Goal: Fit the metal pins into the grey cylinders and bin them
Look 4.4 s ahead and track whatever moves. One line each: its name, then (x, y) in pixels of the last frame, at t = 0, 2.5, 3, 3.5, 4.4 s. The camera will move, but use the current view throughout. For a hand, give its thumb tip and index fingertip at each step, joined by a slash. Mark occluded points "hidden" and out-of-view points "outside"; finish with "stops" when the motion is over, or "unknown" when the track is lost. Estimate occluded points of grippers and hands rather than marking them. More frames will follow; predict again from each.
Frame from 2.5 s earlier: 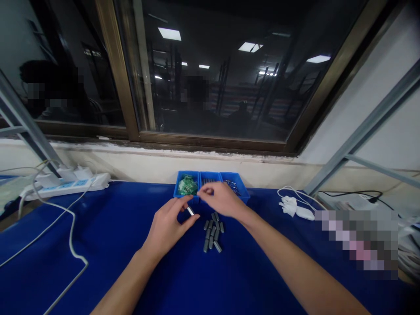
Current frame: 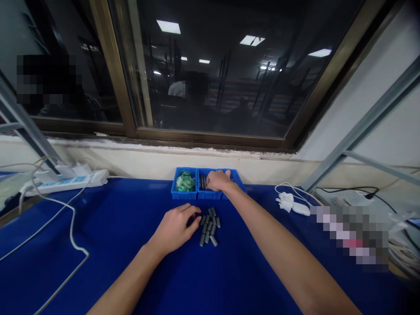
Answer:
right hand: (206, 184)/(208, 182) (221, 213)/(219, 206) (214, 184)/(212, 179) unknown

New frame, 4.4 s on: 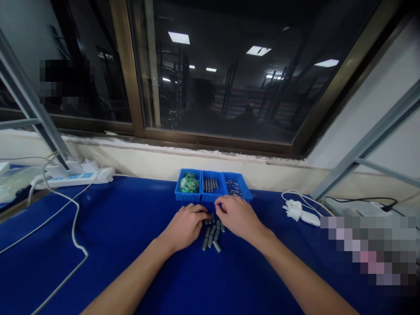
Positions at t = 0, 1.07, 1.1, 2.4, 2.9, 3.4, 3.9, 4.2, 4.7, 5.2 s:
grey cylinder: hidden hidden hidden hidden hidden hidden hidden hidden (206, 217) (210, 197)
left hand: (200, 218)/(211, 219) (204, 221)/(207, 219) (204, 221)/(207, 220) (204, 221)/(207, 220) (204, 221)/(207, 220) (203, 222)/(207, 220) (203, 221)/(207, 219) (204, 221)/(208, 219) (198, 221)/(202, 216) (198, 220)/(200, 214)
right hand: (217, 204)/(213, 204) (220, 214)/(218, 214) (221, 213)/(219, 213) (212, 196)/(214, 193) (216, 188)/(219, 185) (216, 194)/(218, 188) (220, 193)/(220, 193) (213, 185)/(214, 184) (209, 217)/(205, 212) (212, 203)/(207, 197)

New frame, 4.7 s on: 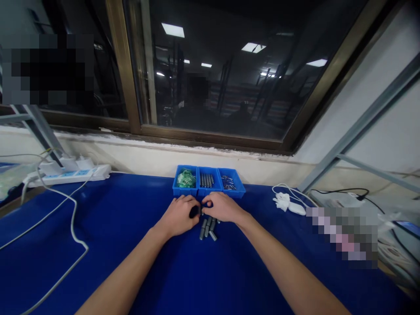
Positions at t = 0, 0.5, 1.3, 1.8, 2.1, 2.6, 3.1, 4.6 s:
grey cylinder: (203, 209) (206, 191) hidden hidden hidden hidden hidden hidden
grey cylinder: hidden (198, 209) (199, 208) (199, 208) (199, 209) (199, 208) (201, 202) (203, 175)
left hand: (196, 213)/(199, 209) (195, 212)/(197, 207) (197, 213)/(198, 206) (197, 213)/(199, 206) (198, 212)/(199, 207) (198, 212)/(199, 207) (201, 207)/(201, 201) (204, 198)/(205, 202)
right hand: (205, 209)/(202, 205) (209, 196)/(204, 191) (217, 185)/(216, 183) (217, 184)/(215, 182) (218, 186)/(216, 184) (217, 186)/(216, 183) (210, 175)/(205, 174) (202, 180)/(202, 177)

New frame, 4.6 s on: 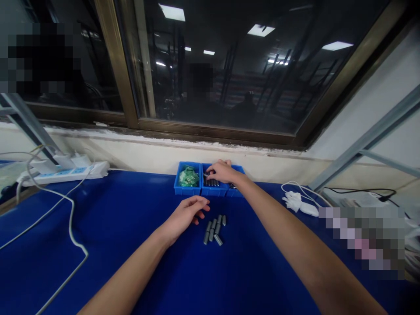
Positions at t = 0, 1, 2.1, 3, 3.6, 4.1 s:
grey cylinder: (218, 240) (218, 240) (218, 240) (218, 240) (215, 238) (211, 229)
left hand: (208, 200)/(209, 204) (207, 200)/(209, 204) (212, 206)/(212, 206) (212, 246)/(216, 233) (211, 242)/(214, 236) (211, 235)/(213, 227)
right hand: (206, 178)/(205, 175) (207, 174)/(206, 177) (216, 167)/(212, 164) (224, 252)/(223, 238) (221, 248)/(228, 246) (223, 239)/(227, 227)

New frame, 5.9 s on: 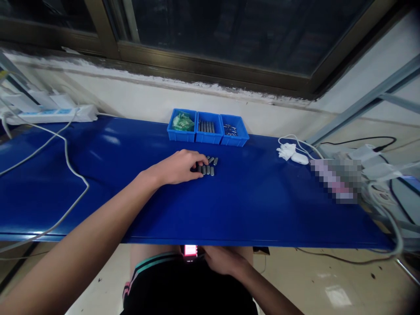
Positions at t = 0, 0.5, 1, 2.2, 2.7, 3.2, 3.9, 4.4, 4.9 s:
grey cylinder: (216, 161) (216, 161) (216, 161) (216, 161) (216, 161) (214, 161) (219, 151) (206, 121) hidden
grey cylinder: hidden (212, 157) (200, 141) (202, 120) hidden hidden hidden hidden hidden
left hand: (201, 175)/(208, 165) (210, 160)/(208, 148) (202, 138)/(197, 137) (198, 142)/(201, 146) (199, 160)/(204, 160) (196, 160)/(204, 156) (199, 160)/(208, 156) stops
right hand: (207, 258)/(196, 252) (220, 169)/(215, 162) (198, 145)/(196, 148) (206, 120)/(202, 119) (219, 141)/(213, 149) (218, 163)/(212, 158) (221, 151)/(216, 147) (209, 124)/(207, 128) (207, 122)/(206, 124)

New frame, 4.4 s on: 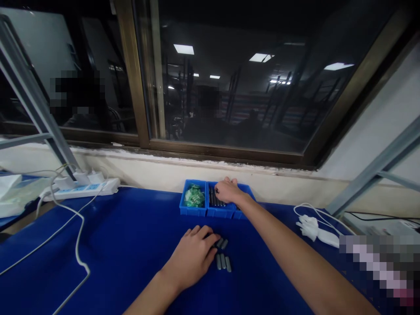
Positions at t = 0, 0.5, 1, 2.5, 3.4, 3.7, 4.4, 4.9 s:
grey cylinder: (220, 242) (220, 242) (220, 242) (218, 243) (216, 243) (215, 243) (210, 246) (210, 261)
grey cylinder: hidden hidden hidden hidden hidden hidden (205, 249) (204, 261)
left hand: (214, 248)/(222, 241) (214, 249)/(221, 242) (213, 248)/(222, 242) (216, 247)/(219, 243) (215, 247)/(218, 244) (215, 246)/(219, 243) (208, 253)/(213, 250) (205, 271)/(215, 263)
right hand: (220, 194)/(218, 198) (218, 192)/(216, 193) (221, 190)/(219, 192) (227, 245)/(223, 237) (221, 193)/(217, 193) (221, 191)/(218, 192) (221, 262)/(219, 245) (221, 275)/(221, 268)

